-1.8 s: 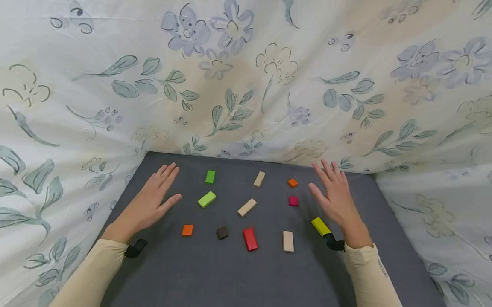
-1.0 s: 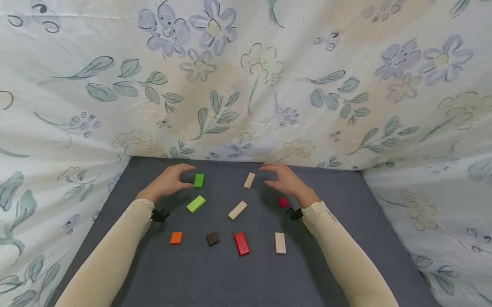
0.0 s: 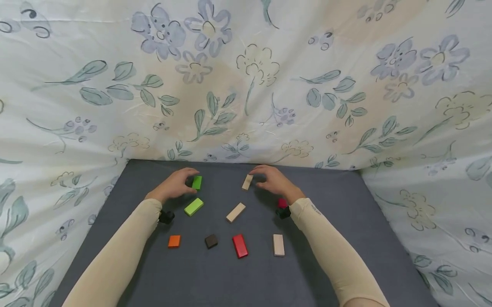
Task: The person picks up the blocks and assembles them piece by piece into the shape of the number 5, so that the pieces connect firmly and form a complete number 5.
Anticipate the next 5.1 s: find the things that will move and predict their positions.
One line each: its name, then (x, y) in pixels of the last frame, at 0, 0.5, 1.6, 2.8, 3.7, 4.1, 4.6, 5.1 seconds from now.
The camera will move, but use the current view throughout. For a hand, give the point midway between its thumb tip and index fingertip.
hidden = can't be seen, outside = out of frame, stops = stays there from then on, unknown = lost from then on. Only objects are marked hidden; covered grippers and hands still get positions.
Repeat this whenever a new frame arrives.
green rectangular block: (198, 182) (197, 182) (197, 183) (215, 180) (227, 184) stops
left hand: (199, 183) (200, 183) (199, 184) (217, 181) (231, 184) stops
right hand: (254, 180) (251, 183) (248, 185) (247, 182) (246, 180) stops

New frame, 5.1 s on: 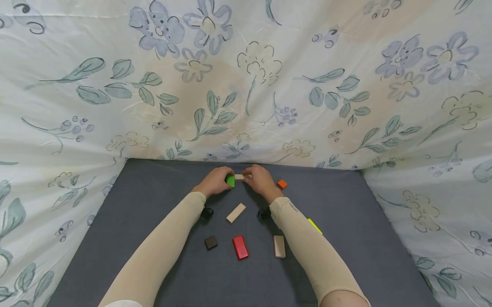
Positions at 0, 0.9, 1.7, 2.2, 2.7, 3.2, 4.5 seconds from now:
right hand: (244, 178) (244, 178) (243, 180) (243, 179) (243, 179) (255, 173) (283, 186)

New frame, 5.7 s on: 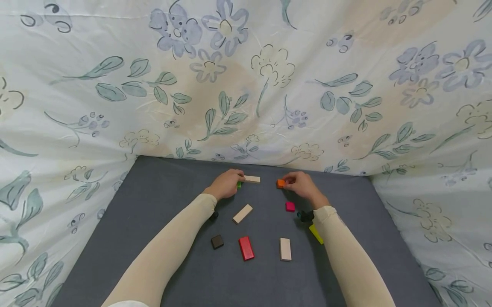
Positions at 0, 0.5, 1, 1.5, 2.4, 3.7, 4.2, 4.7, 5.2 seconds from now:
small orange square block: (281, 183) (274, 181) (269, 181) (266, 181) (263, 182) stops
left hand: (243, 183) (243, 183) (243, 183) (243, 183) (242, 184) (243, 182) (237, 178) (221, 188) (211, 206)
right hand: (285, 184) (278, 182) (273, 181) (270, 182) (267, 183) (266, 183) (264, 176) (257, 180) (257, 183)

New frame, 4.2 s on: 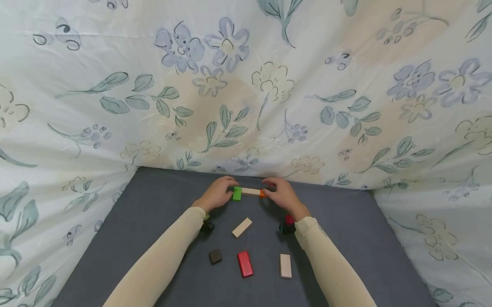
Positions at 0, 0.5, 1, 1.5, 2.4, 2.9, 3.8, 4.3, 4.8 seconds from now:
lime green rectangular block: hidden (199, 220) (200, 219) (200, 219) (219, 213) (228, 209) (234, 206) stops
left hand: (237, 189) (221, 199) (210, 217) (209, 219) (226, 209) (235, 206) (239, 203) (233, 208) (232, 209)
right hand: (264, 187) (257, 191) stops

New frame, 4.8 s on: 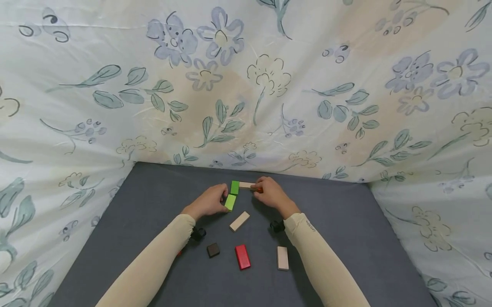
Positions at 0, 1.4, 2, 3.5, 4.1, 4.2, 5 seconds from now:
left hand: (229, 206) (236, 200) (237, 197) (240, 192) stops
right hand: (255, 191) (254, 192) (254, 192) (253, 191) (246, 199) (245, 204) (242, 219)

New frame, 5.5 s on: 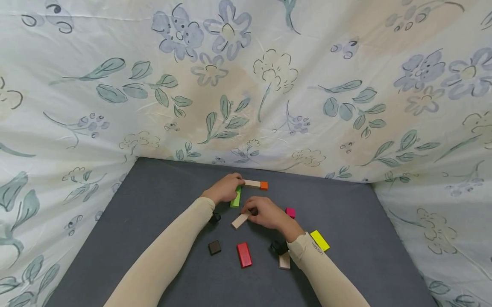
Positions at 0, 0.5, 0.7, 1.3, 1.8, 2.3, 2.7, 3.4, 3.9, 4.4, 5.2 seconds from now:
natural wood plank block: (241, 219) (242, 219) (242, 219) (242, 218) (246, 210) (250, 204) stops
right hand: (246, 216) (246, 216) (246, 217) (248, 216) (253, 210) (257, 206) stops

